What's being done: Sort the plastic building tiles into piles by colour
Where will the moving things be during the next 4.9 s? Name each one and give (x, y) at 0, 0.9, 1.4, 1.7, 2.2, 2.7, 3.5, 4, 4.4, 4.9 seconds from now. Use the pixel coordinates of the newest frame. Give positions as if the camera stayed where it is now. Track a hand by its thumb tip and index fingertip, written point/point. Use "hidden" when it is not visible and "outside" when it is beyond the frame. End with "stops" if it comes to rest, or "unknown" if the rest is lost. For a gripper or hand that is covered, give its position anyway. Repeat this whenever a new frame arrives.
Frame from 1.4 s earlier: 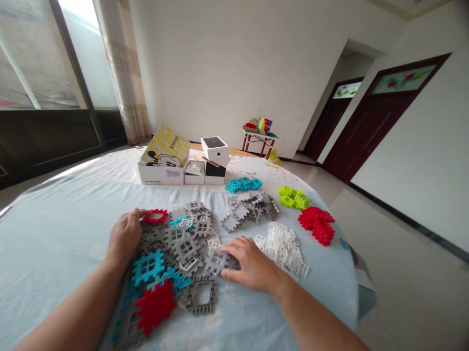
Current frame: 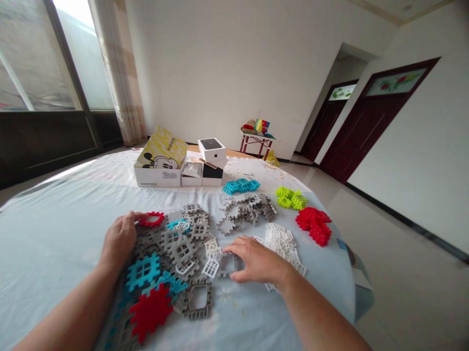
grey open frame tile: (229, 264) (232, 212) (232, 212) (232, 212) (232, 212) hidden hidden hidden hidden hidden
small white window tile: (210, 267) (210, 267) (208, 267) (252, 232) hidden hidden hidden hidden hidden hidden
small white window tile: (214, 252) (214, 252) (214, 252) (214, 252) (214, 252) (215, 256) (282, 216) hidden hidden hidden
small white window tile: hidden hidden hidden hidden hidden hidden (220, 251) (220, 251) (222, 249) (277, 230)
right hand: (234, 279)/(221, 254) (232, 238)/(228, 228) (212, 273)/(207, 269) (256, 233)/(248, 231) (245, 238)/(237, 229) (216, 265)/(213, 250) (283, 221)/(276, 220) (244, 234)/(238, 228) (215, 258)/(217, 248) (277, 230)/(273, 226)

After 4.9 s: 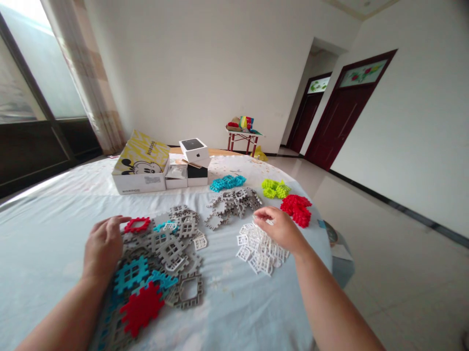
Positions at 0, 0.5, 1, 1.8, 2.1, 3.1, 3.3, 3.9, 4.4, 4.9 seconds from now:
small white window tile: (200, 242) (200, 242) (200, 242) (200, 242) (200, 242) (200, 242) (200, 242) (200, 231) (254, 224) hidden
grey toothed tile: hidden hidden (189, 223) (226, 204) hidden hidden hidden hidden hidden hidden
left hand: (117, 221)/(131, 219) (189, 231)/(188, 227) (202, 242)/(201, 243) (234, 212)/(229, 209) (210, 239)/(207, 234) (238, 214)/(236, 214) (212, 218)/(213, 217) (201, 236)/(201, 234) (262, 223)/(254, 219) (196, 224)/(196, 213)
right hand: (258, 219)/(255, 215) (277, 213)/(274, 213) (276, 213)/(272, 214) (276, 213)/(273, 214) (275, 213)/(271, 215) stops

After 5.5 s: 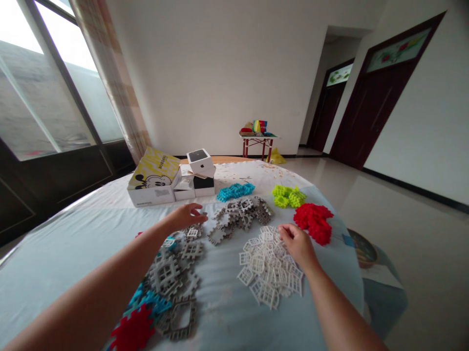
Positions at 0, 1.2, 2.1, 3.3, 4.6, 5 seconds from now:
grey toothed tile: hidden hidden hidden (182, 222) (187, 204) (222, 202)
left hand: (207, 218)/(203, 209) (191, 236)/(195, 225) (190, 236)/(190, 228) (186, 208)/(181, 208) (194, 206)/(186, 206) (227, 197)/(219, 192)

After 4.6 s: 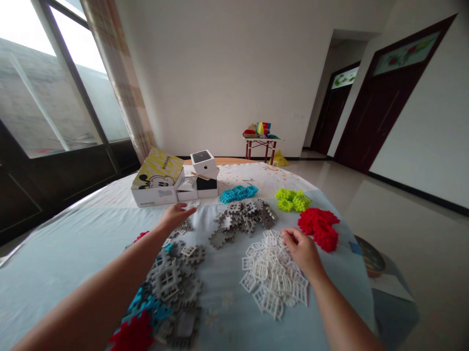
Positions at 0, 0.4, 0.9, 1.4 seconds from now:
grey toothed tile: (191, 206) (226, 204) hidden hidden
left hand: (198, 208)/(189, 207) (231, 200)/(223, 194) (197, 228)/(194, 226) (191, 249)/(187, 246)

